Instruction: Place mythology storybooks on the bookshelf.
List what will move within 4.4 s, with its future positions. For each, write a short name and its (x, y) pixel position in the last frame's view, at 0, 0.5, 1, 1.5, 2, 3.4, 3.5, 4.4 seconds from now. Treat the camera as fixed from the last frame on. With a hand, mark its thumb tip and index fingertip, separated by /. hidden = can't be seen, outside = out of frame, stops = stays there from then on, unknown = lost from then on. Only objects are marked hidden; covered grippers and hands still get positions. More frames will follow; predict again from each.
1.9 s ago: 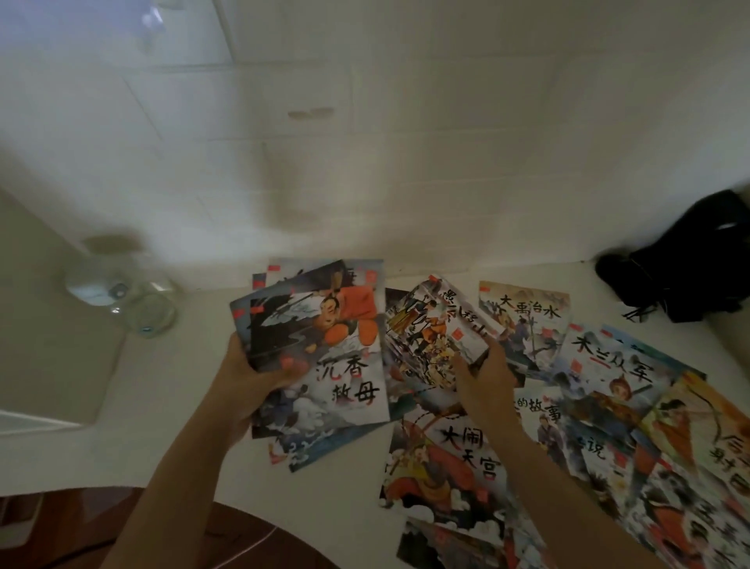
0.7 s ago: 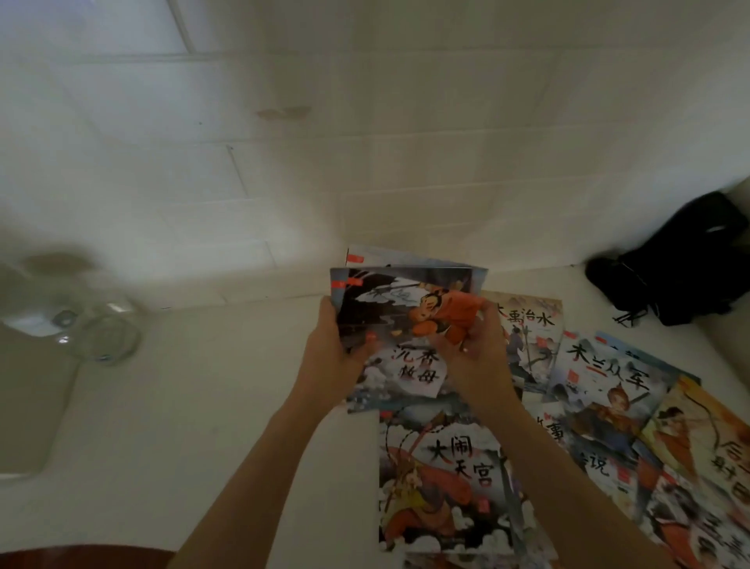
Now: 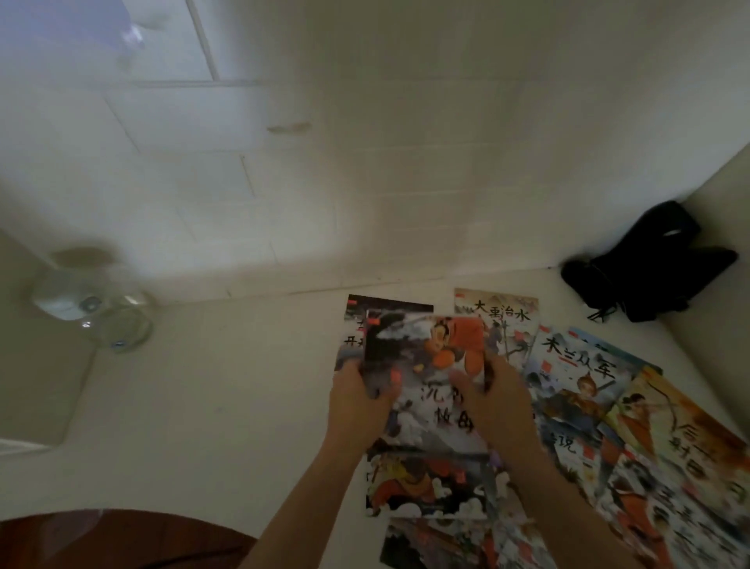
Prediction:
storybook stack with orange-clad boy cover (沉香救母): (425, 381) (430, 456) (397, 354) (388, 360) (367, 324) (452, 406) (450, 406) (369, 327)
left hand: (396, 371)/(380, 374) (408, 452)/(379, 441) (368, 348)/(343, 332) (371, 349)/(352, 332) (351, 321)/(350, 296) (418, 394)/(390, 358) (422, 402)/(386, 364) (332, 333)/(324, 296)
right hand: (452, 365)/(459, 362) (451, 451)/(468, 434) (419, 349)/(437, 343) (420, 359)/(434, 344) (491, 380)/(490, 363) (478, 401)/(489, 388) (477, 399)/(487, 387) (395, 335)/(401, 325)

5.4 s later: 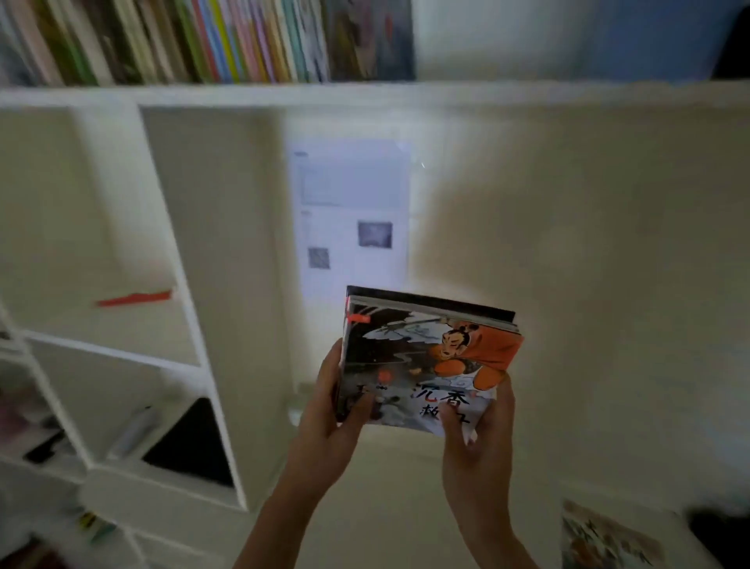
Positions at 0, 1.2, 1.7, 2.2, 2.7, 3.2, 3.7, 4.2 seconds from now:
storybook stack with orange-clad boy cover (沉香救母): (424, 364) (363, 37) (347, 19) (394, 99) hidden hidden hidden hidden
left hand: (366, 391)/(351, 339) (338, 62)/outside (344, 67)/(308, 27) (517, 410)/(511, 405) outside outside/(501, 544) outside outside
right hand: (443, 397)/(489, 361) (389, 72)/(409, 15) (330, 86)/outside (560, 392)/(546, 381) outside outside outside outside

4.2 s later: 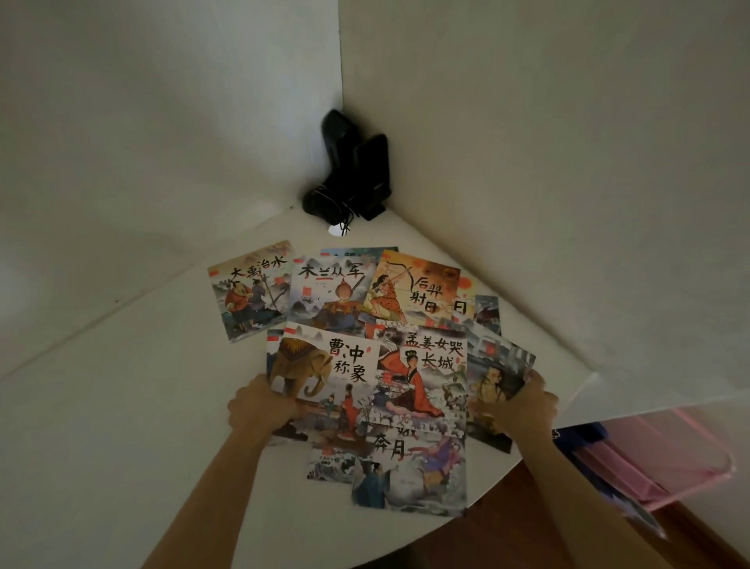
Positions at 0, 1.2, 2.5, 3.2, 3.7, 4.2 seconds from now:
elephant cover storybook (曹冲称象): (322, 385) (336, 356) (423, 375) (423, 382) hidden hidden
orange archer storybook (后羿射日): (412, 293) (412, 293) (412, 293) (383, 261) (417, 343) (433, 342)
dark green herbalist storybook (神农尝百草): (498, 387) (431, 362) hidden hidden hidden hidden
left hand: (311, 406)/(276, 399) (307, 377)/(301, 361) (386, 335)/(354, 330) (347, 263)/(341, 260) (381, 321)/(379, 316) (374, 380)/(343, 340)
right hand: (467, 403)/(529, 373) (418, 377)/(465, 333) (444, 363)/(458, 347) (445, 366)/(455, 351) (485, 327)/(447, 345) (443, 348)/(455, 338)

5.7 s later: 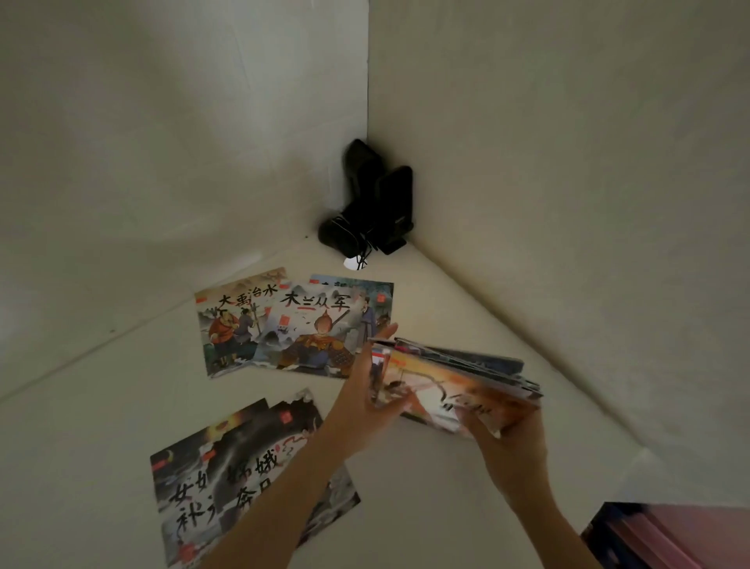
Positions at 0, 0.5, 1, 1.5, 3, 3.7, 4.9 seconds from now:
orange archer storybook (后羿射日): (455, 393) (452, 383) (458, 410) (466, 412) (466, 412) (466, 412) hidden
moon goddess storybook (嫦娥奔月): (279, 469) (279, 469) (279, 469) (269, 490) (314, 346) (303, 346) (460, 419)
tan storybook (大禹治水): (240, 320) (240, 320) (240, 320) (240, 320) (242, 303) (301, 279) hidden
dark grey storybook (女娲补天): (185, 487) (185, 487) (185, 487) (182, 463) hidden hidden hidden
left hand: (411, 396)/(396, 334) (416, 399)/(405, 343) (423, 427)/(410, 396) (232, 476)/(169, 462) (268, 333)/(220, 306) (284, 322)/(271, 290) (429, 434)/(423, 403)
right hand: (458, 415)/(486, 388) (457, 416)/(492, 387) (456, 439)/(486, 412) (301, 454)/(326, 404) (320, 331)/(362, 291) (326, 332)/(355, 307) (475, 435)/(516, 414)

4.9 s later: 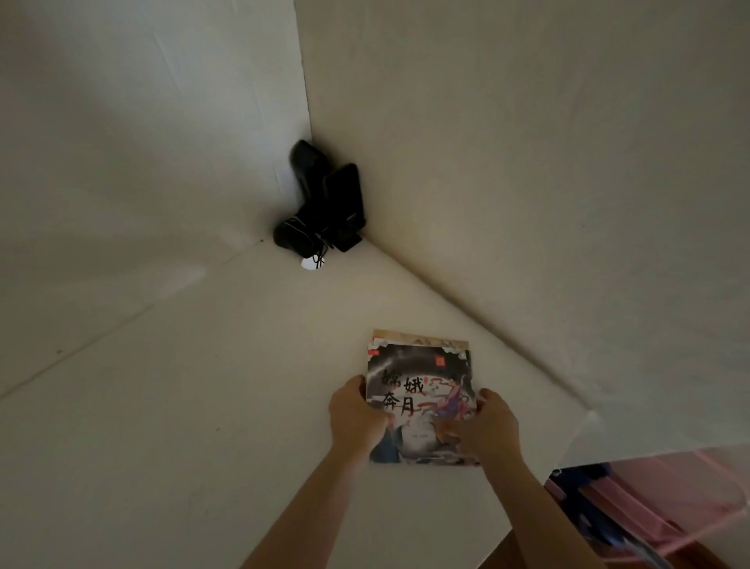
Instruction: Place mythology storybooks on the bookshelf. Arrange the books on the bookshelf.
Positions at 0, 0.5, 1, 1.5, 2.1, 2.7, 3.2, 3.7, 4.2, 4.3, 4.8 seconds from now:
moon goddess storybook (嫦娥奔月): (420, 401) (407, 373) (407, 364) (405, 372) (397, 354) hidden hidden hidden hidden hidden hidden
left hand: (390, 419)/(383, 390) (376, 379)/(350, 342) (380, 351)/(364, 331) (375, 319)/(370, 330) (352, 374)/(341, 334) unknown
right hand: (434, 415)/(473, 392) (420, 400)/(446, 378) (412, 394)/(445, 366) (460, 344)/(447, 350) (408, 384)/(428, 365) unknown

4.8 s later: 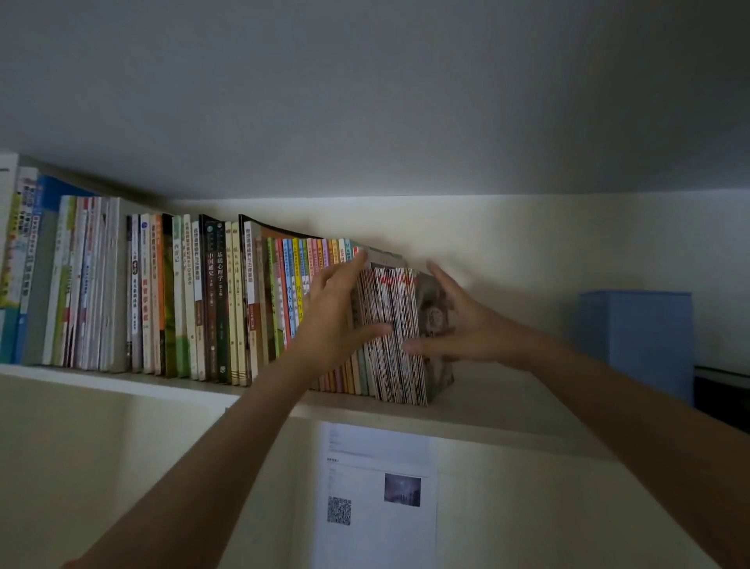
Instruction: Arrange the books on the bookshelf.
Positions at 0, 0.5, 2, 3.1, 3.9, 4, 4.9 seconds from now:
moon goddess storybook (嫦娥奔月): (420, 334) (409, 335) (397, 337) (397, 337) (397, 337) (397, 337) hidden
tall camel cover book (陆地动物): (245, 296) (245, 296) (245, 296) (250, 297) (216, 298) (220, 297) (54, 299)
left hand: (393, 329)/(361, 248) (392, 357)/(368, 265) (252, 375)/(251, 310) (236, 217)/(237, 208) (211, 282)/(196, 273) (214, 296)/(203, 277) outside
right hand: (403, 352)/(418, 266) (388, 359)/(401, 266) (269, 313)/(282, 232) (234, 291)/(250, 220) (236, 306)/(250, 215) (236, 306)/(252, 215) (166, 257)/(190, 201)

